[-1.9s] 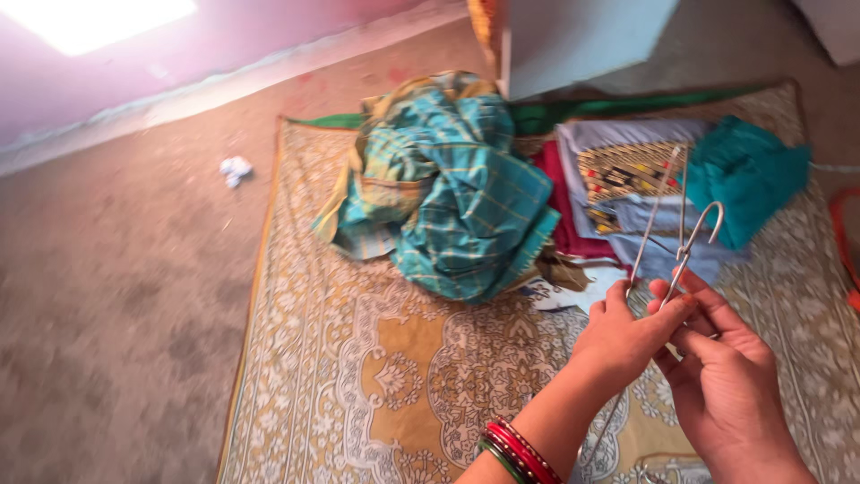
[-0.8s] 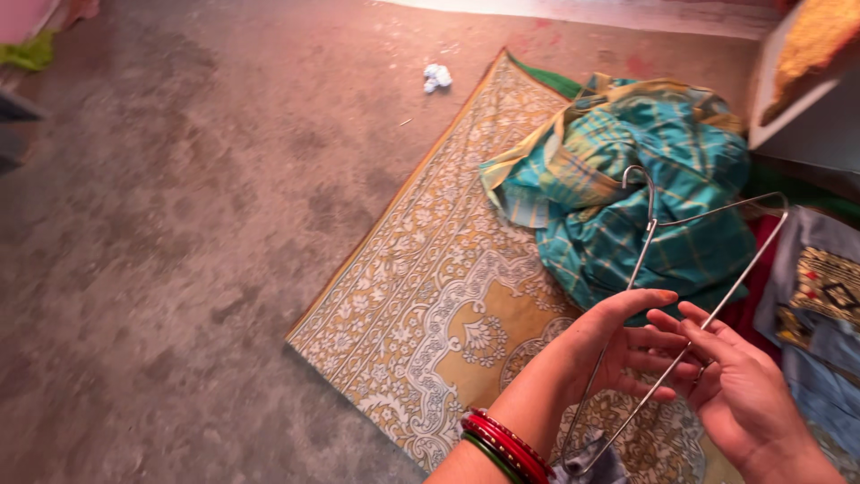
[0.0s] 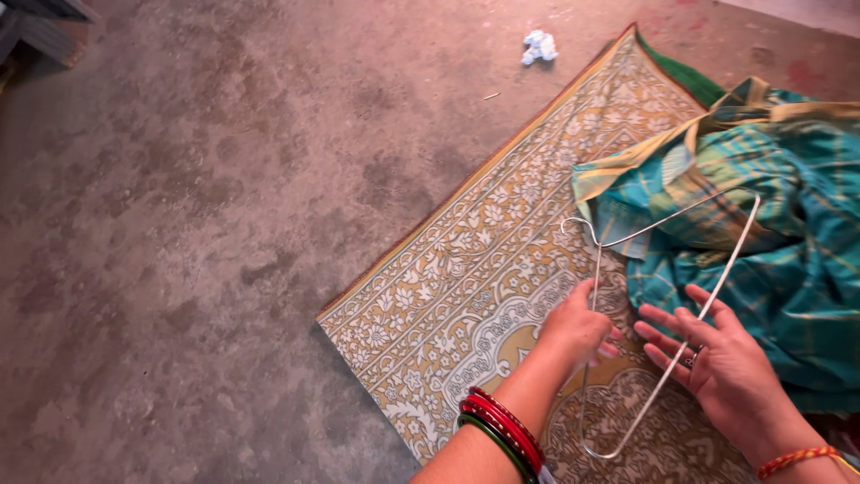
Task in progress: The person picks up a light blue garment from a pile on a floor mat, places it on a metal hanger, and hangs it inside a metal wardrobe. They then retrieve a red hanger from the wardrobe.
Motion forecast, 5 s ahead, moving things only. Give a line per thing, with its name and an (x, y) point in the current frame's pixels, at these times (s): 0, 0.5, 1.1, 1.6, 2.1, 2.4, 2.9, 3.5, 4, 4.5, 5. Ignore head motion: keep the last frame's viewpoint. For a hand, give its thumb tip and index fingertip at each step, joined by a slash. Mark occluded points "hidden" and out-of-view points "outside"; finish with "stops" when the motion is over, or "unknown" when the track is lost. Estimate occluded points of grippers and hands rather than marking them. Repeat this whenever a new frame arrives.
metal wire hanger: (649, 302) (573, 275) (547, 267) (552, 316) stops
left hand: (601, 329)/(595, 281) (538, 314)/(542, 281) (538, 295)/(528, 282) (571, 311)/(561, 302) (779, 367)/(730, 332) outside outside outside outside outside outside
right hand: (688, 312)/(688, 294) (604, 295)/(608, 275) (595, 305)/(612, 285) (612, 319)/(617, 303) (791, 357)/(787, 334) outside outside outside outside outside outside

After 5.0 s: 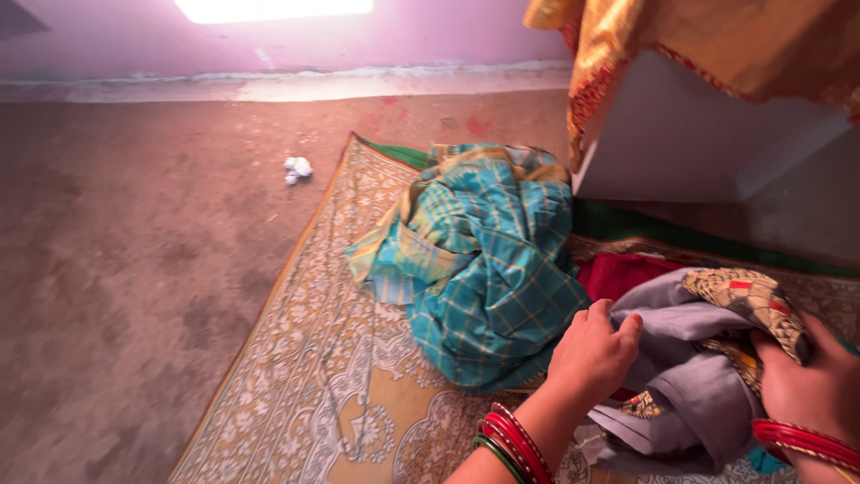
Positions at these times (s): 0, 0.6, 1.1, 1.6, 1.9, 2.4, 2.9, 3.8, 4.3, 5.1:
light blue garment with embroidered border: (692, 356) (690, 319) (639, 335) (589, 348) (669, 349) (812, 222) (680, 140) (539, 228) (550, 199) (497, 258)
left hand: (636, 317)/(605, 301) (639, 365)/(568, 211) (441, 311)/(458, 267) (624, 285)/(584, 243) outside/(758, 152) (607, 334)/(548, 264) (288, 49)/outside unknown
right hand: (759, 336)/(781, 317) (849, 308)/(826, 248) (784, 314)/(746, 221) outside (812, 294)/outside unknown

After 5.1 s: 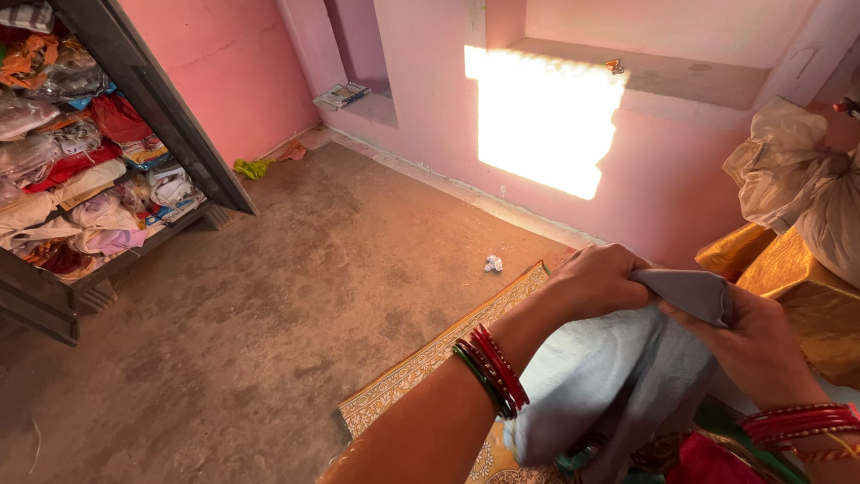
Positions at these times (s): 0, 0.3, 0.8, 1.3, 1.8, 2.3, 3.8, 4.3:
light blue garment with embroidered border: (625, 363) (606, 367) (620, 349) (612, 347) (592, 332) (586, 336) (548, 353) (550, 376)
left hand: (642, 298)/(659, 284) (635, 294)/(648, 281) (558, 340)/(544, 344) (601, 269)/(602, 275) (566, 241)/(571, 236) (559, 250)/(565, 245) (540, 322)/(540, 324) (549, 353)/(557, 361)
right hand: (673, 310)/(673, 294) (671, 302)/(660, 293) (694, 271)/(690, 270) (631, 321)/(656, 298) (638, 348)/(617, 301) (592, 338)/(608, 294) (558, 345)/(557, 315) (572, 375)/(564, 347)

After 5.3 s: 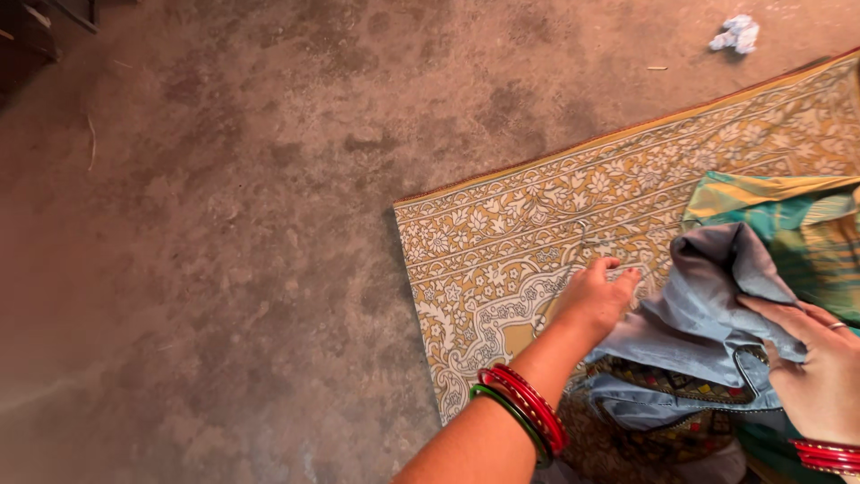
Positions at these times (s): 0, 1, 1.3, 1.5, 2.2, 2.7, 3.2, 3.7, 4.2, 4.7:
metal wire hanger: (611, 255) (611, 255) (611, 255) (587, 266) (603, 260) (678, 197) outside hidden hidden hidden
light blue garment with embroidered border: (692, 323) (626, 308) (622, 306) (619, 305) (625, 300) (712, 278) outside hidden hidden hidden
left hand: (636, 272)/(615, 266) (551, 271)/(541, 254) (567, 288)/(549, 271) (580, 313)/(572, 305) (580, 275)/(586, 273) (630, 220)/(654, 208) outside unknown
right hand: (768, 343)/(751, 292) (655, 296)/(646, 266) (649, 296)/(642, 271) (646, 296)/(639, 271) (657, 298)/(651, 265) (777, 292)/(783, 259) outside unknown

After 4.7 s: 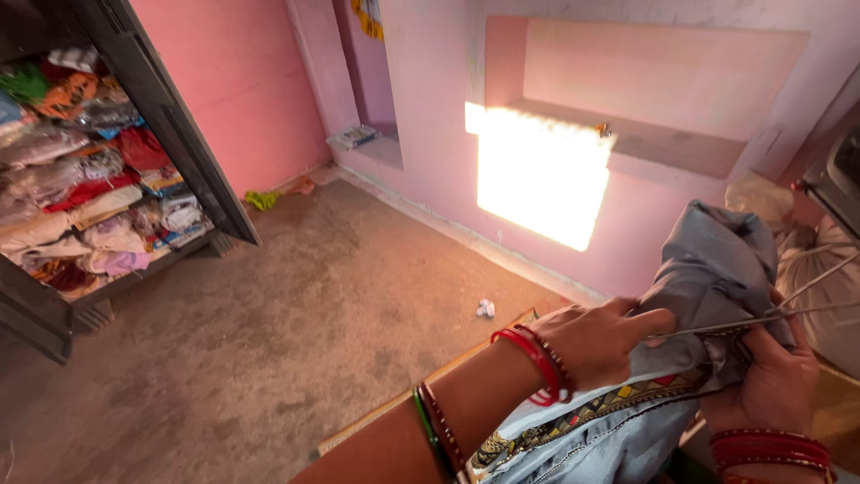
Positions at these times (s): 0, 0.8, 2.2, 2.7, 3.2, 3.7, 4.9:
metal wire hanger: (746, 321) (727, 242) (698, 330) (632, 256) (610, 231) (641, 166) (639, 209)
light blue garment with embroidered border: (679, 343) (657, 265) (652, 217) (595, 314) (581, 337) (571, 278) (586, 310)
left hand: (629, 356)/(673, 338) (575, 293)/(594, 220) (528, 347)/(564, 310) (534, 333)/(542, 346) (517, 285)/(523, 293) (513, 201)/(524, 195) (543, 264)/(554, 260)
right hand: (739, 313)/(756, 283) (722, 232)/(746, 198) (692, 103)/(678, 97) (566, 195)/(554, 199) (594, 254)/(590, 240) (586, 280)/(644, 231) (642, 240)/(625, 235)

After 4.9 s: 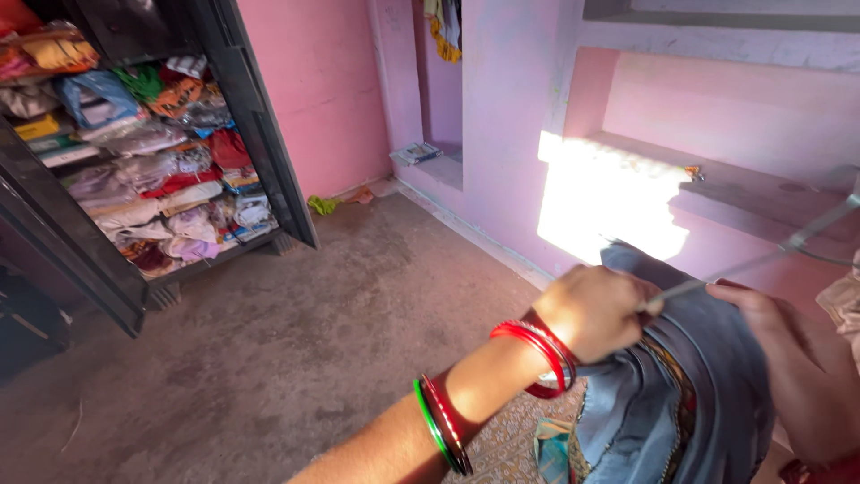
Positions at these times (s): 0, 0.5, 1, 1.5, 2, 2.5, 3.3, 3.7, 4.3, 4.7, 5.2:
metal wire hanger: (766, 276) (751, 298) (757, 336) (747, 300) (750, 296) (710, 323) (721, 282) (738, 301) (719, 294) (746, 274) (746, 265)
light blue garment with embroidered border: (679, 376) (666, 398) (677, 370) (686, 360) (680, 362) (638, 372) (681, 356) (662, 374) (624, 387) (642, 374) (655, 379)
left hand: (637, 320)/(650, 317) (619, 334)/(628, 336) (649, 355)/(635, 323) (592, 358)/(600, 341) (585, 333)/(605, 337) (514, 292)/(546, 304) (553, 284)/(550, 287) (681, 279)/(649, 292) (727, 252)/(697, 262) (758, 236)/(728, 247) (757, 226)/(734, 241)
right hand: (762, 309)/(734, 299) (792, 323)/(764, 314) (812, 345)/(777, 342) (828, 334)/(781, 329) (821, 325)/(768, 321) (727, 318)/(712, 332) (762, 349)/(771, 343) (742, 350)/(743, 336) (710, 373)/(770, 378) (611, 358)/(711, 304) (712, 340)/(725, 319)

